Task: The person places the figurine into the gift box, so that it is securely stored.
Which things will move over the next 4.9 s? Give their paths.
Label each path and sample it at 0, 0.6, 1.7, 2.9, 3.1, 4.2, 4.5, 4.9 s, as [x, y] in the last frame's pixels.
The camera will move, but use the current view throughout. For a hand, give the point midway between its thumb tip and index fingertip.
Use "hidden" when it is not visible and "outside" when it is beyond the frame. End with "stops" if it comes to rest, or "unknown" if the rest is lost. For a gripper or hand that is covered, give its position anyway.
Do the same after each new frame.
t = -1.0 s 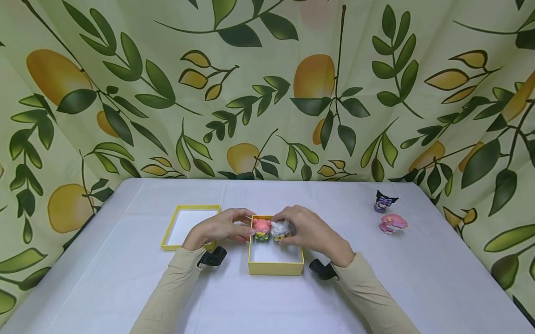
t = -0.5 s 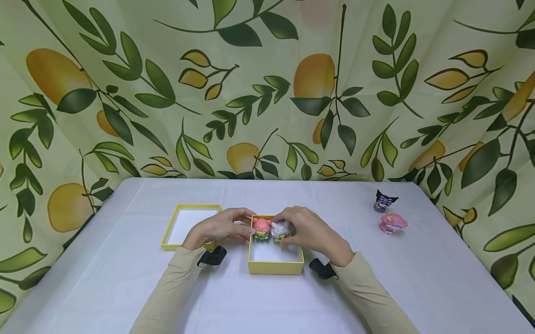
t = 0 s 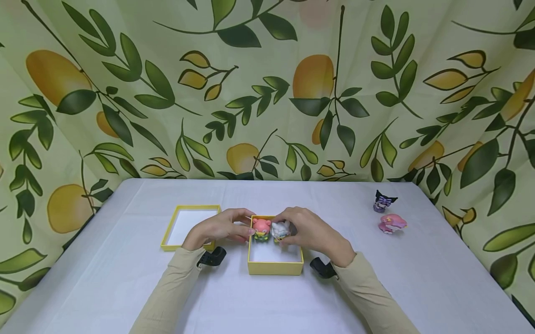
right hand: [279, 236] [279, 235] [280, 234] [291, 224] [294, 221] [307, 209] [318, 211] [333, 210]

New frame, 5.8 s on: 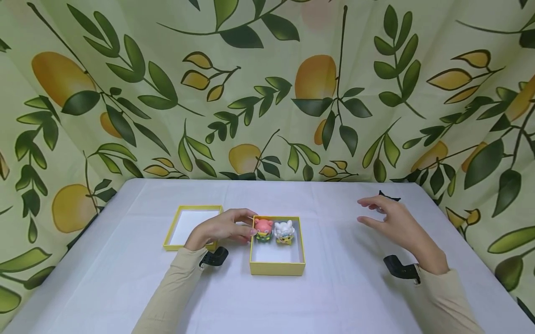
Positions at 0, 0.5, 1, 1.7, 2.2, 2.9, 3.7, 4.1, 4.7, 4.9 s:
right hand: [363, 214] [375, 213] [383, 214] [387, 217] [390, 220] [392, 224] [394, 224] [392, 224] [387, 222] [385, 221]

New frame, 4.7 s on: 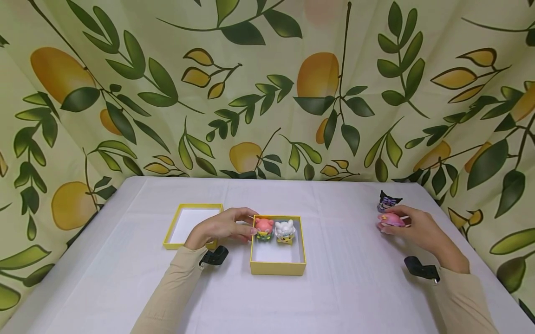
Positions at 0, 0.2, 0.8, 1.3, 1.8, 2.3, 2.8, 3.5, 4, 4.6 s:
pink hooded figurine: [391, 221] [390, 220] [382, 220] [375, 219] [370, 219] [364, 220] [359, 219] [350, 221] [341, 224] [333, 227]
right hand: [388, 222] [387, 221] [380, 220] [373, 220] [368, 221] [362, 222] [357, 221] [348, 224] [339, 228] [330, 232]

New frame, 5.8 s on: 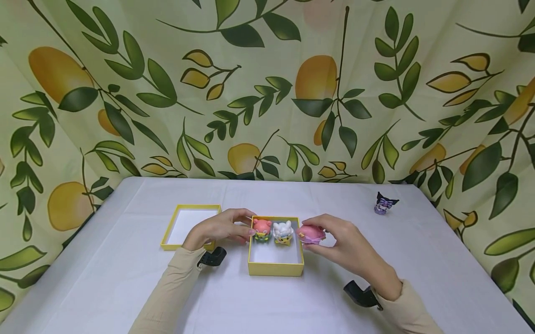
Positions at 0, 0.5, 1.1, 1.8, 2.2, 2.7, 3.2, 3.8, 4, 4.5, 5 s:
pink hooded figurine: [311, 235] [302, 238] [292, 245] [289, 247] [289, 250] stops
right hand: [308, 239] [299, 242] [289, 249] [284, 252] [283, 253] stops

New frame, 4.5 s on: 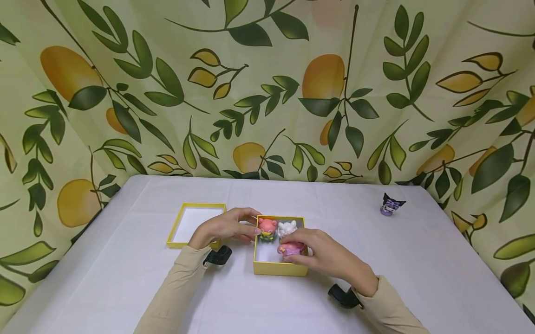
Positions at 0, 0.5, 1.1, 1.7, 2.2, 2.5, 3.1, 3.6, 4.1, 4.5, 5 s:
right hand: [285, 254] [285, 256] [285, 255] [285, 256] [285, 259] [285, 259] [286, 256] [288, 252] [291, 249] [297, 241] [310, 228]

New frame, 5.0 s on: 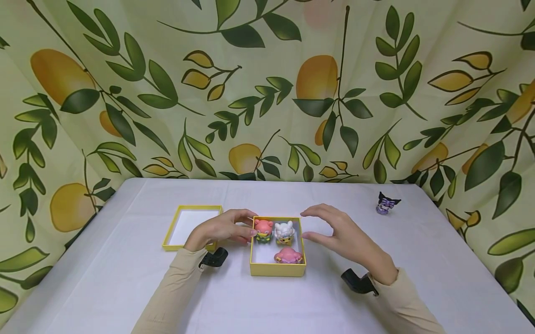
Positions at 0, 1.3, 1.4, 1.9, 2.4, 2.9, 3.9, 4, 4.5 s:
right hand: [306, 228] [352, 202] [354, 201] [366, 198] [373, 198] [382, 201] [386, 203] [386, 204] [391, 206]

